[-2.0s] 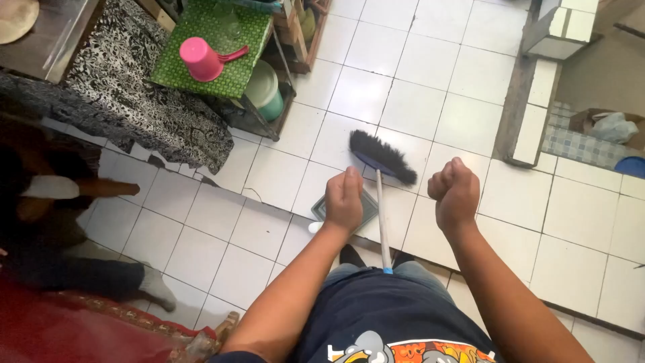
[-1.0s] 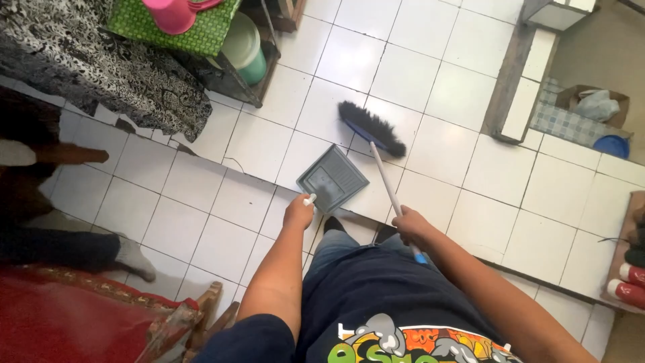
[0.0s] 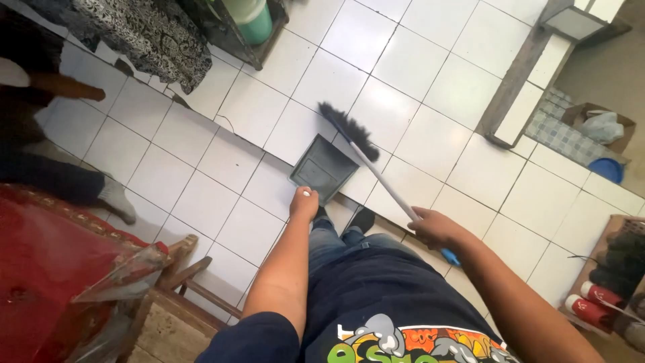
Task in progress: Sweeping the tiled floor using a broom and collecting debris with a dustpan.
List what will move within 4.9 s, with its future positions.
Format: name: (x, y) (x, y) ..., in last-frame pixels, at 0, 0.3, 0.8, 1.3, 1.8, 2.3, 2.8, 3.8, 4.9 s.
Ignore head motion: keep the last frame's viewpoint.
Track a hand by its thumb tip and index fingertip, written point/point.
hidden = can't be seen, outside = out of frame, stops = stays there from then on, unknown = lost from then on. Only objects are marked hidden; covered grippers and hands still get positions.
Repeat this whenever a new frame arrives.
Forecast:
broom with black bristles and grey handle: (375, 171) (392, 157) (352, 201) (202, 225) (168, 232) (132, 290) (142, 286) (118, 249) (187, 287)
grey dustpan with upright handle: (324, 169) (326, 178) (319, 194) (253, 226) (201, 263) (205, 273) (200, 273) (203, 268) (241, 295)
left hand: (315, 192)/(310, 193) (315, 200)/(310, 200) (308, 212)/(303, 213) (251, 248)/(252, 250) (229, 278)/(231, 278) (229, 284)/(231, 285) (223, 277)/(229, 277) (237, 266)/(236, 265) (275, 284)/(267, 285)
right hand: (413, 225)/(412, 210) (439, 220)/(437, 199) (403, 241)/(398, 226) (294, 266)/(292, 233) (239, 250)/(245, 222) (223, 275)/(227, 253) (222, 264)/(222, 250) (163, 189)/(167, 186) (230, 236)/(236, 232)

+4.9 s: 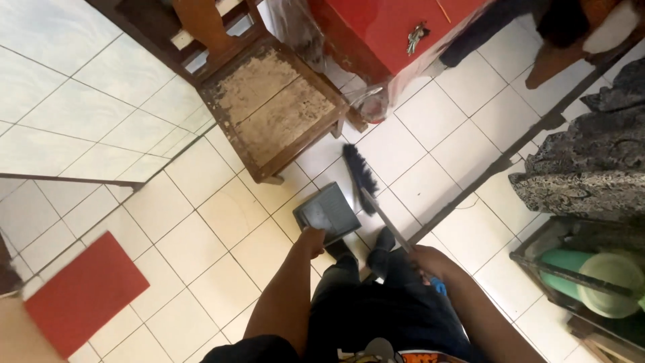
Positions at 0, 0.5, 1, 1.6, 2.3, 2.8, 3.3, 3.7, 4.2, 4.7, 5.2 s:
broom with black bristles and grey handle: (379, 211) (374, 225) (399, 197) (412, 200) (367, 217) (310, 278) (285, 278) (266, 294) (253, 282) (235, 296) (257, 300)
grey dustpan with upright handle: (326, 214) (322, 226) (321, 225) (317, 222) (297, 245) (267, 274) (248, 309) (251, 315) (243, 322) stops
left hand: (323, 245)/(323, 234) (317, 257)/(316, 246) (316, 245)/(312, 250) (316, 247)/(312, 249) (296, 276)/(300, 274) (278, 305)/(278, 299) (262, 334)/(261, 328) (267, 333)/(266, 332) (262, 342)/(262, 338) stops
right hand: (408, 256)/(406, 258) (412, 256)/(408, 265) (450, 226)/(446, 237) (480, 233)/(474, 221) (430, 262)/(429, 244) (378, 309)/(376, 289) (334, 312)/(329, 291) (325, 318)/(329, 296) (305, 313)/(301, 286) (304, 321)/(297, 293) (314, 317)/(308, 290)

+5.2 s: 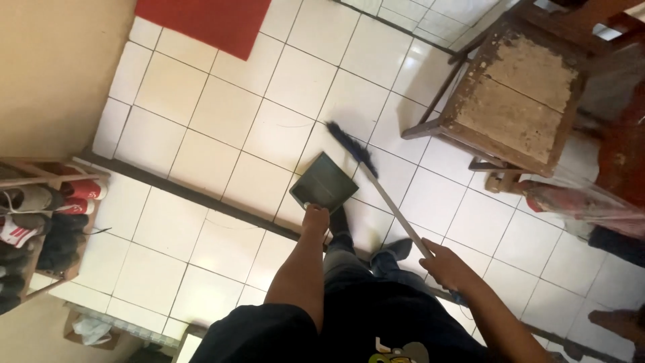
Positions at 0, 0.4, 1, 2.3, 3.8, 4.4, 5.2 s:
broom with black bristles and grey handle: (383, 194) (347, 149) (350, 164) (346, 168) (468, 42) (461, 10) (409, 17)
grey dustpan with upright handle: (324, 184) (302, 190) (299, 187) (291, 200) (365, 76) (350, 28) (341, 24)
left hand: (323, 211)/(318, 209) (316, 219)/(313, 216) (310, 220)/(309, 217) (300, 221)/(293, 221) (331, 79)/(329, 86) (337, 59)/(334, 52) (328, 29)/(320, 36)
right hand: (421, 260)/(423, 238) (376, 216)/(380, 190) (420, 212)/(417, 191) (391, 222)/(386, 203) (476, 92)/(471, 97) (453, 64)/(453, 72) (389, 62)/(391, 73)

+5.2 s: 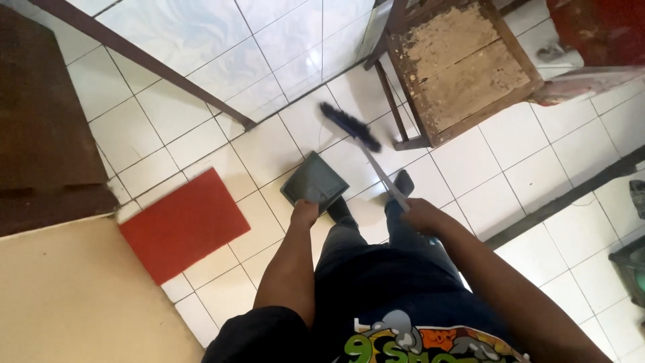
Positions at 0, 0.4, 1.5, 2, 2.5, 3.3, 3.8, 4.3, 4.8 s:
broom with black bristles and grey handle: (373, 163) (375, 179) (467, 276) (526, 315) (470, 292) (476, 276) (461, 274) (557, 355) outside
grey dustpan with upright handle: (314, 184) (313, 178) (374, 207) (427, 213) (443, 201) (433, 198) (433, 204) (481, 238) (527, 294)
left hand: (314, 201)/(310, 203) (312, 203)/(307, 203) (361, 229)/(351, 223) (401, 210)/(394, 202) (426, 208)/(420, 200) (414, 209)/(409, 198) (417, 211)/(415, 206) (461, 236)/(458, 232) (509, 281)/(507, 279)
right hand: (403, 214)/(405, 209) (425, 234)/(419, 219) (477, 349)/(476, 333) outside/(485, 359) (442, 355)/(436, 351) (448, 349)/(444, 340) (433, 337)/(435, 329) outside outside

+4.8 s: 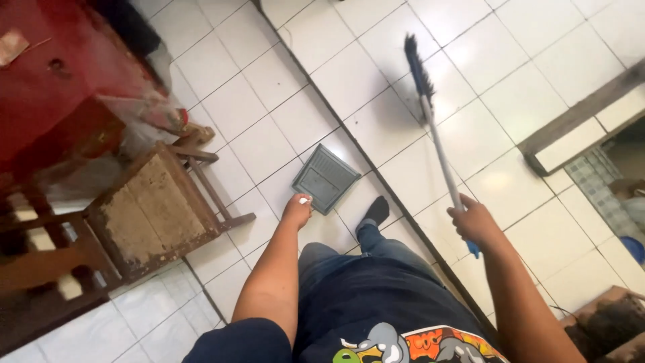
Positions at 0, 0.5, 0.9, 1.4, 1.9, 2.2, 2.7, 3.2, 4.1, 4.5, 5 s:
broom with black bristles and grey handle: (435, 137) (423, 157) (400, 140) (338, 151) (277, 124) (259, 105) (228, 42) (240, 64) (225, 98) (234, 83) (216, 93)
grey dustpan with upright handle: (326, 178) (345, 156) (332, 150) (310, 156) (258, 152) (231, 144) (226, 132) (233, 123) (233, 158) (248, 172) (239, 172)
left hand: (311, 203)/(312, 200) (340, 180)/(340, 176) (336, 176)/(337, 172) (305, 172)/(304, 169) (247, 163)/(250, 163) (233, 158)/(237, 158) (232, 146)/(233, 148) (245, 138)/(249, 140) (252, 166)/(253, 173) (264, 180)/(267, 183) (251, 186)/(254, 189)
right hand: (450, 213)/(457, 197) (477, 227)/(474, 210) (437, 198)/(441, 179) (398, 206)/(395, 188) (333, 172)/(337, 159) (311, 148)/(318, 136) (276, 55)/(287, 52) (280, 34)/(292, 42) (268, 67)/(266, 66) (289, 72)/(280, 67) (265, 79)/(267, 76)

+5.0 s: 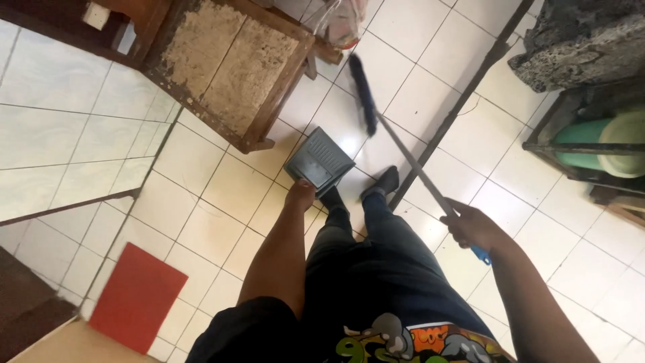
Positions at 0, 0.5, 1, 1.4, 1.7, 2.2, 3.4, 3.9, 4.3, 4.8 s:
broom with black bristles and grey handle: (402, 148) (362, 176) (340, 159) (317, 184) (320, 183) (322, 184) (320, 181) (334, 164) (341, 162) (405, 148)
grey dustpan with upright handle: (319, 162) (302, 165) (279, 181) (275, 186) (277, 186) (278, 186) (276, 184) (270, 183) (279, 176) (315, 163)
left hand: (311, 185)/(307, 184) (300, 194)/(299, 192) (285, 209)/(285, 206) (275, 209)/(275, 209) (277, 210)/(273, 212) (277, 213)/(275, 213) (273, 208)/(272, 209) (269, 206)/(268, 208) (283, 198)/(279, 198) (303, 180)/(298, 179)
right hand: (441, 219)/(441, 202) (407, 228)/(410, 213) (379, 213)/(372, 187) (368, 232)/(361, 209) (367, 235)/(361, 211) (372, 234)/(361, 212) (370, 231)/(361, 209) (377, 212)/(376, 189) (378, 200)/(380, 199) (438, 205)/(437, 189)

